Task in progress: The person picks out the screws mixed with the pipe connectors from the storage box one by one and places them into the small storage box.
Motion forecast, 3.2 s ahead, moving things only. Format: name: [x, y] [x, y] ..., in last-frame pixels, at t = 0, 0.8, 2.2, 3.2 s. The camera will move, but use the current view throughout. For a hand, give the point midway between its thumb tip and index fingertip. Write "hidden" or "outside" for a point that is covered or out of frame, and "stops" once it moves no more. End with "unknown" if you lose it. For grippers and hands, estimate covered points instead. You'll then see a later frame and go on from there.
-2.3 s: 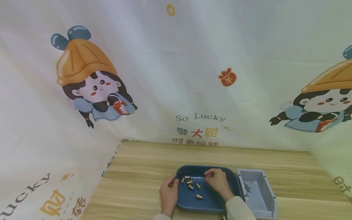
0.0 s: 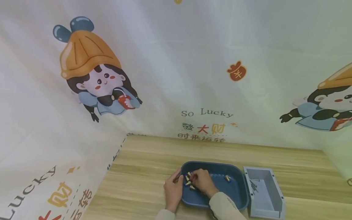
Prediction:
thin metal screw: hidden [191, 175] [238, 177] [253, 179]
right hand: [186, 176] [188, 174] [233, 171] [247, 178]

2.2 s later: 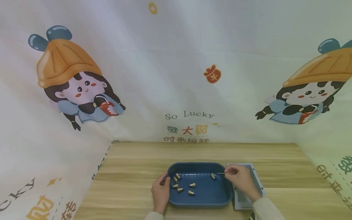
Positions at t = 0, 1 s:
thin metal screw: [222, 174] [236, 175]
right hand: [218, 169] [230, 175]

